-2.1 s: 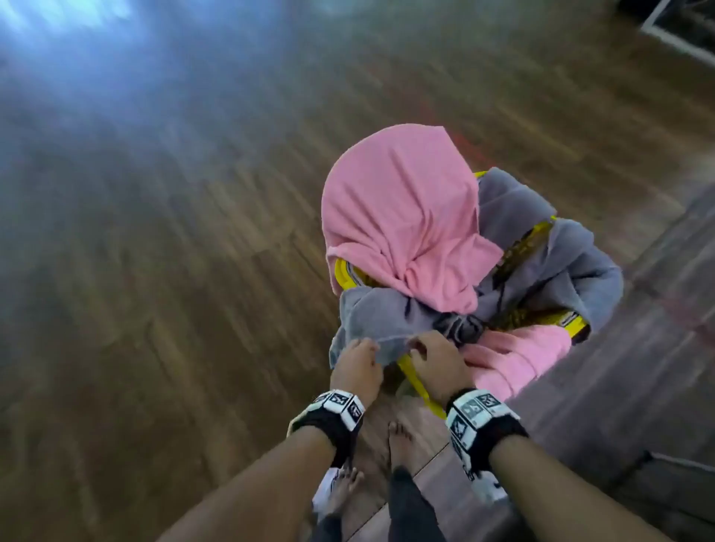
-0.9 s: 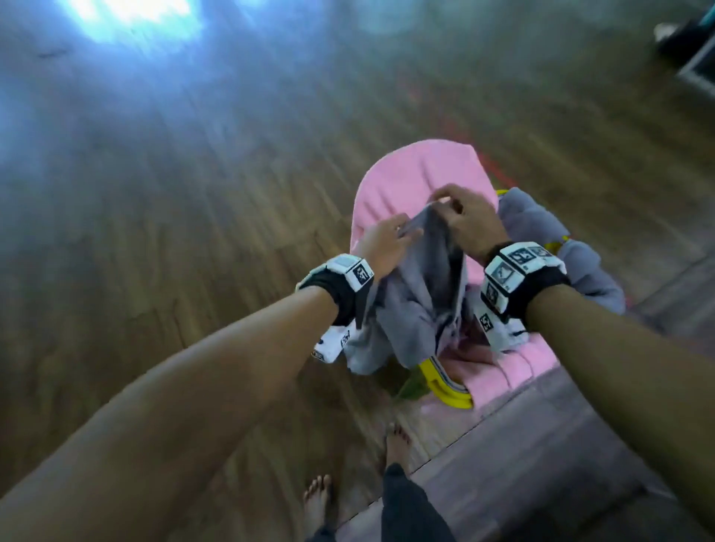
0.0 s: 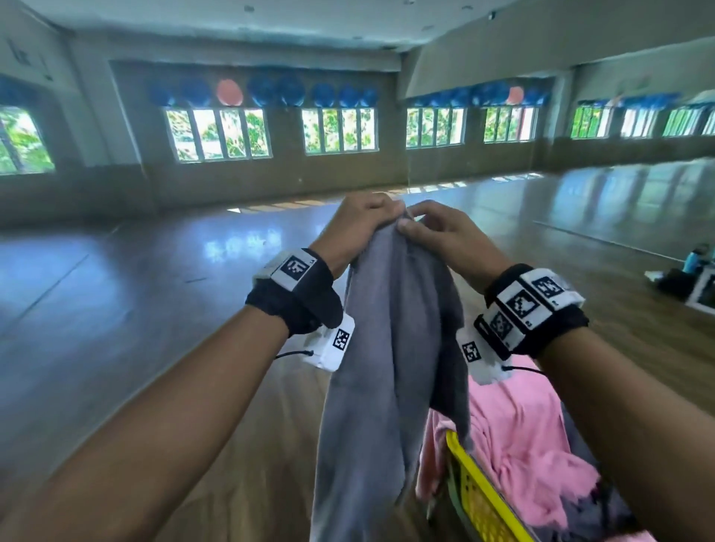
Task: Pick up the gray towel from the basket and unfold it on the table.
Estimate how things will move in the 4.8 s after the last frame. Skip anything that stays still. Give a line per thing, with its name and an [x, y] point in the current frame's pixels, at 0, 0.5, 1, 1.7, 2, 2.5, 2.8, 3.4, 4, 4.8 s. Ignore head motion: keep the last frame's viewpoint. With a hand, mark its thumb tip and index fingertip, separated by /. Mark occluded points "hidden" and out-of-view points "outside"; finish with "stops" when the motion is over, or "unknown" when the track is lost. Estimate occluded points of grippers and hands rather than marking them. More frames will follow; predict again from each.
gray towel: [385, 369] [393, 436] [408, 465] [388, 467] [379, 472] [386, 465] [385, 467] [379, 457] [384, 450] [370, 448]
left hand: [405, 204]/[405, 224] [382, 273]/[390, 288] [400, 307]/[399, 327] [396, 322]/[406, 345] [389, 324]/[391, 346] [385, 335]/[386, 360] [393, 331]/[391, 364] [375, 313]/[377, 329] [388, 326]/[382, 355] [379, 310]/[367, 340]
right hand: [403, 221]/[401, 229] [396, 284]/[401, 295] [399, 303]/[403, 324] [401, 326]/[405, 350] [384, 350]/[394, 370] [422, 300]/[422, 316] [399, 317]/[403, 339] [387, 348]/[396, 366] [403, 312]/[406, 333] [385, 333]/[394, 357]

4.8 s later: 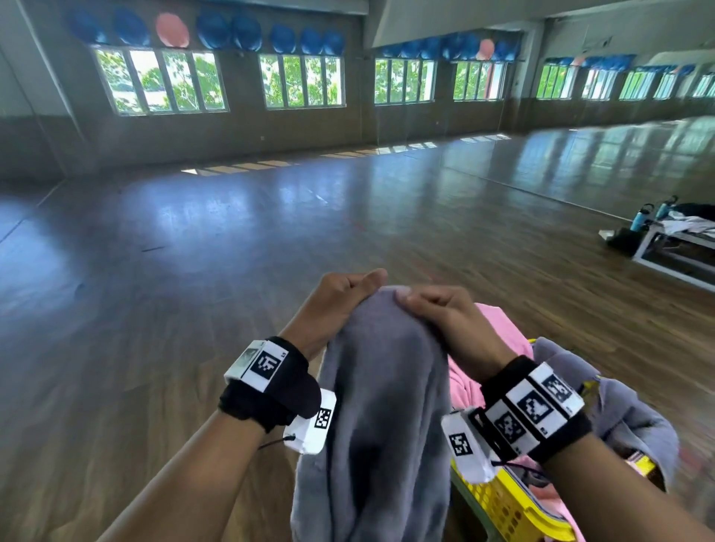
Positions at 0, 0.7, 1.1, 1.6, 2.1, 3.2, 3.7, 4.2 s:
gray towel: [382, 419] [384, 415] [392, 415] [398, 408] [403, 436] [387, 485] [397, 476] [413, 471]
left hand: [385, 272]/[374, 305] [395, 280]/[383, 313] [402, 284]/[390, 319] [410, 287]/[387, 311] [419, 304]/[387, 328] [408, 342]/[413, 344] [414, 335]/[408, 317] [428, 339]/[424, 361]
right hand: [394, 296]/[400, 322] [414, 269]/[412, 294] [440, 260]/[433, 283] [426, 288]/[426, 306] [418, 325]/[416, 345] [453, 289]/[444, 299] [430, 313]/[430, 325] [446, 330]/[455, 354]

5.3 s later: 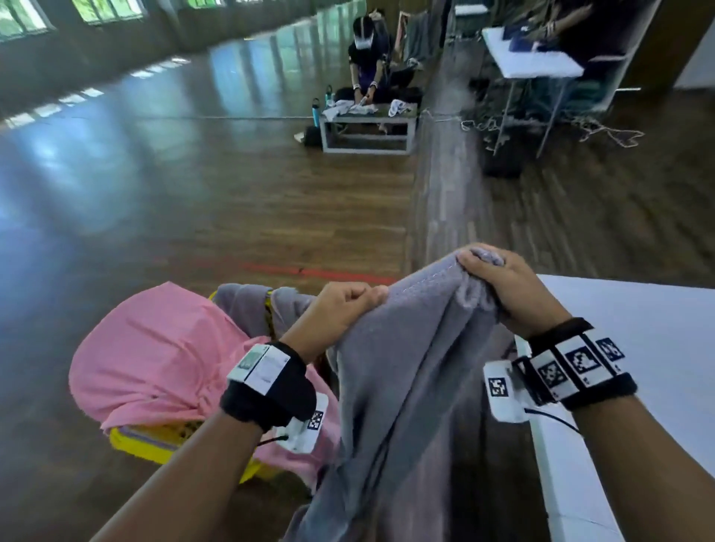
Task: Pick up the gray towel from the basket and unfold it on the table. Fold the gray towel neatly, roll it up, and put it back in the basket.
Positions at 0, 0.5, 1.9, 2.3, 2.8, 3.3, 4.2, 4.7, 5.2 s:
gray towel: [397, 374] [462, 260] [625, 302] [641, 342] [681, 395] outside outside outside outside
left hand: [387, 291]/[363, 314] [466, 177]/[446, 198] [577, 315]/[557, 324] [613, 400]/[619, 361] outside/[700, 496] outside outside outside [552, 444]/[561, 450]
right hand: [458, 252]/[452, 269] [496, 170]/[490, 179] outside outside outside outside outside outside outside

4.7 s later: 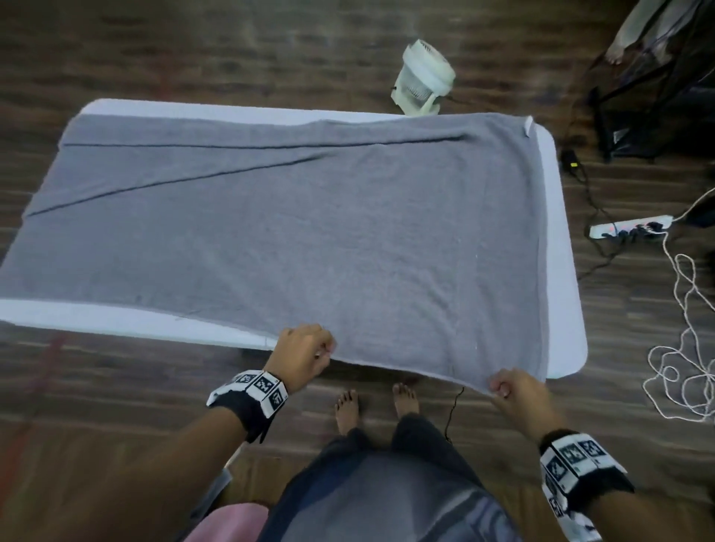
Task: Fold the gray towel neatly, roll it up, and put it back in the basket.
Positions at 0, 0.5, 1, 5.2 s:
gray towel: [285, 229] [275, 227] [227, 211] outside
left hand: [326, 357]/[332, 351] [203, 340]/[210, 332] [154, 312]/[166, 310] unknown
right hand: [495, 403]/[489, 399] [304, 331]/[301, 334] [241, 321]/[236, 323] unknown

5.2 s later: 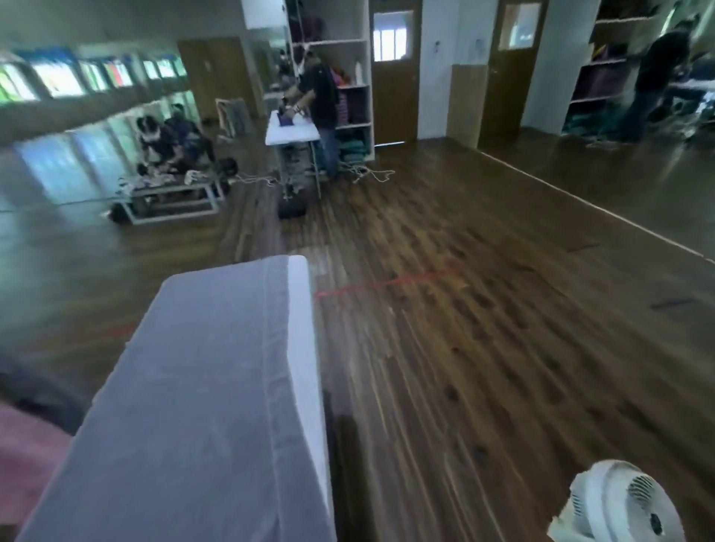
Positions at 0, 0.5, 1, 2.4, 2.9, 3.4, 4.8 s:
gray towel: [190, 386] [190, 386] [190, 386] [224, 362] [233, 362] [237, 364] [237, 334]

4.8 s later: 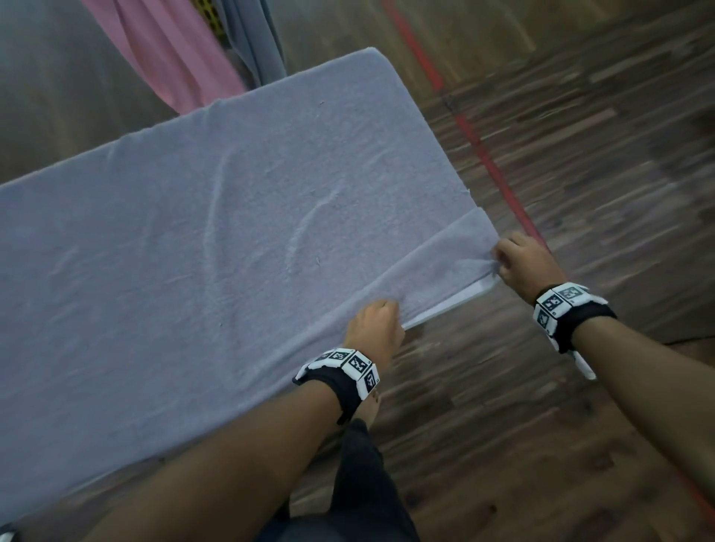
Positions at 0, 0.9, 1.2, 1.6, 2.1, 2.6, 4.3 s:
gray towel: [212, 268] [190, 285] stops

